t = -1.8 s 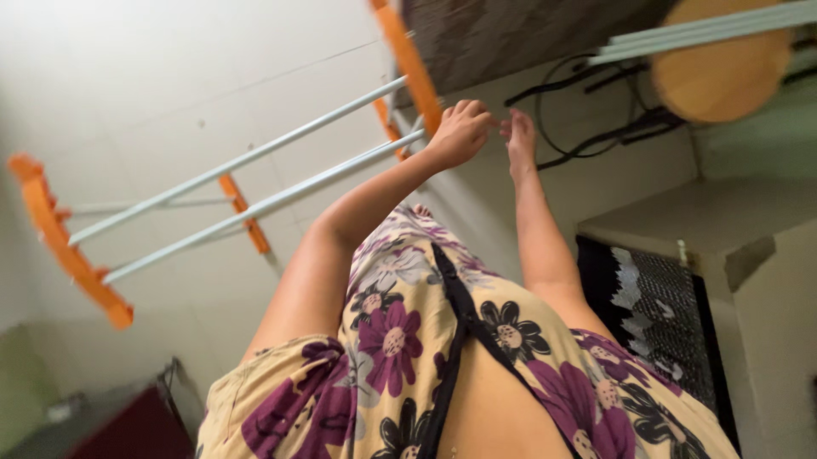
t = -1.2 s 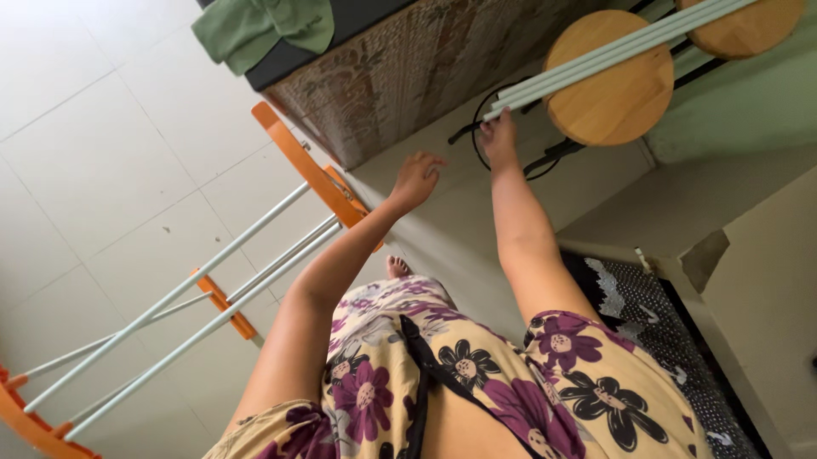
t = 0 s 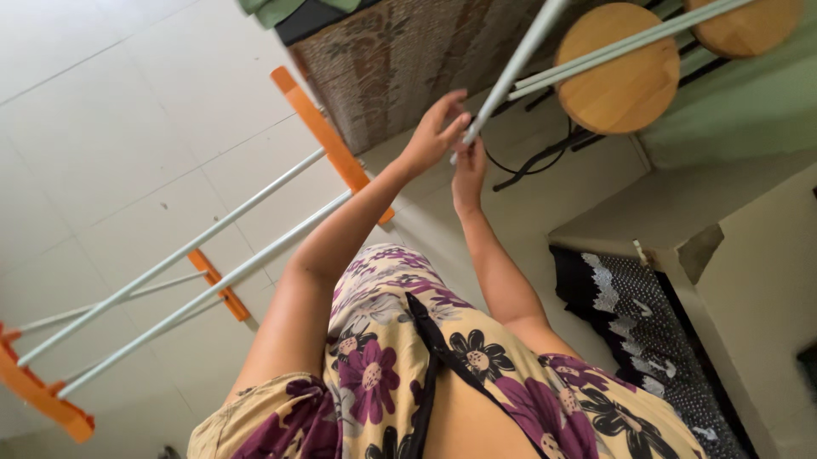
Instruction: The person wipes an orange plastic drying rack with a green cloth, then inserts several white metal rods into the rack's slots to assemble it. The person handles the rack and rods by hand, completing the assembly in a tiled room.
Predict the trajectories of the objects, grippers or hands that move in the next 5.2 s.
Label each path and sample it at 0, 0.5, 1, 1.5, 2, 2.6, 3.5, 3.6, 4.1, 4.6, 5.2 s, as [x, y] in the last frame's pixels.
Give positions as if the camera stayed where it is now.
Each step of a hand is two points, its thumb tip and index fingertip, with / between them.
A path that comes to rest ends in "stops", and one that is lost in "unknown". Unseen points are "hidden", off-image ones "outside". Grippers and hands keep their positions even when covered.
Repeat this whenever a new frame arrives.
white metal rod: [523, 54] [164, 169] outside [59, 327] [157, 249] [158, 237] [172, 229] [173, 228] [178, 229] [177, 226] [191, 222]
left hand: [467, 118]/[465, 94] [231, 101]/[236, 86] [66, 228]/[59, 215] [112, 240]/[126, 227] [122, 260]/[87, 254] [91, 290]/[45, 293] [86, 299]/[51, 292] [86, 298]/[51, 292] [86, 300]/[49, 293] stops
right hand: [462, 144]/[461, 134] [328, 187]/[317, 161] [220, 227]/[208, 212] [168, 255]/[120, 245] [228, 203]/[202, 201] [219, 201]/[198, 203] [222, 200]/[201, 202] [223, 200]/[203, 203] [224, 202]/[206, 209] [221, 200]/[203, 205] [226, 204]/[208, 207]

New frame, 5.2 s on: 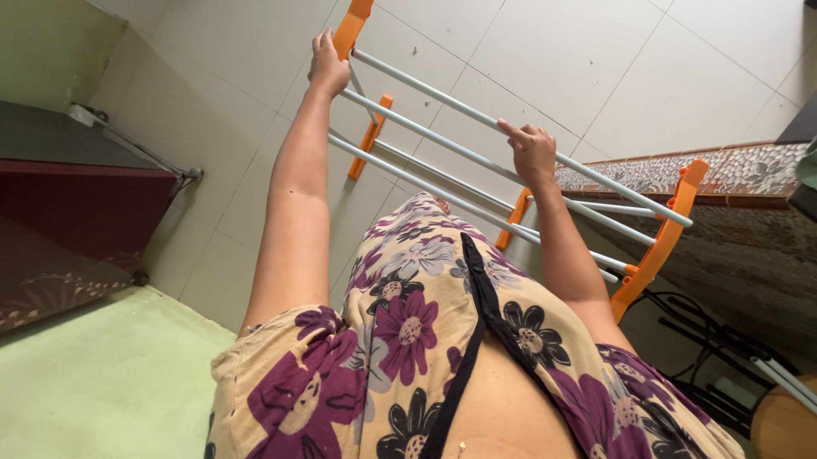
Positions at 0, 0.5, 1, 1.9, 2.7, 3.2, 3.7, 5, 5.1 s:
white metal rod: [522, 136] [524, 130] [522, 134] [516, 128] [508, 124] [516, 121] [551, 105] stops
left hand: [343, 64]/[329, 29] [343, 65]/[332, 31] [344, 65]/[333, 32] [343, 68]/[333, 36] [339, 65]/[327, 32] [354, 61]/[341, 11] [598, 171]/[610, 164] [683, 328]/[682, 327] [683, 327]/[682, 324]
right hand: [511, 137]/[500, 124] [518, 136]/[509, 120] [513, 138]/[503, 124] [504, 131]/[497, 116] [487, 114]/[488, 123] [499, 122]/[504, 101] [591, 177]/[608, 162] [746, 332]/[739, 326] [747, 334]/[742, 329]

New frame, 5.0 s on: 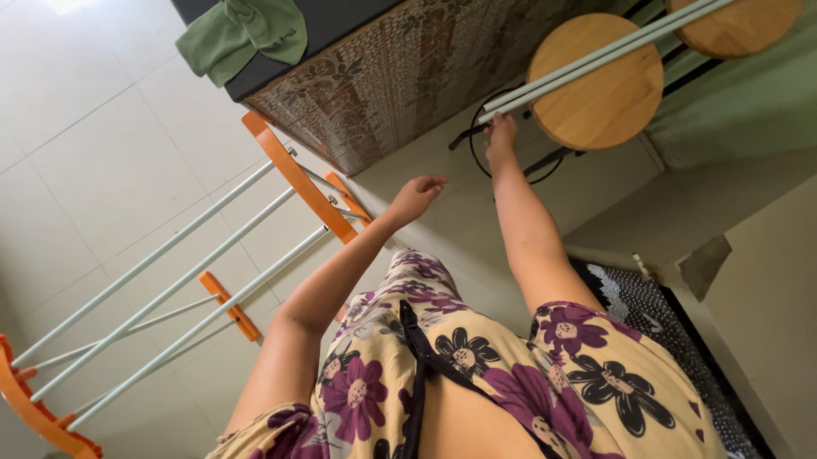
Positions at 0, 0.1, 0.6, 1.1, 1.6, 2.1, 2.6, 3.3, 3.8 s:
white metal rod: [625, 50] [628, 49] [615, 43] [243, 140] [128, 280] [202, 284] [227, 286] [219, 281] [213, 270]
left hand: [439, 187]/[445, 181] [438, 187]/[443, 180] [438, 165]/[442, 154] [199, 133]/[199, 114] [119, 283]/[118, 264] [95, 318]/[120, 293] [84, 383]/[69, 385] [102, 369]/[100, 361] [103, 369]/[101, 362]
right hand: [498, 107]/[493, 108] [500, 107]/[496, 108] [486, 141]/[494, 131] [350, 208]/[335, 197] [205, 282]/[191, 265] [195, 308]/[163, 292] [206, 307]/[179, 309] [200, 303]/[175, 308] [196, 294]/[173, 301]

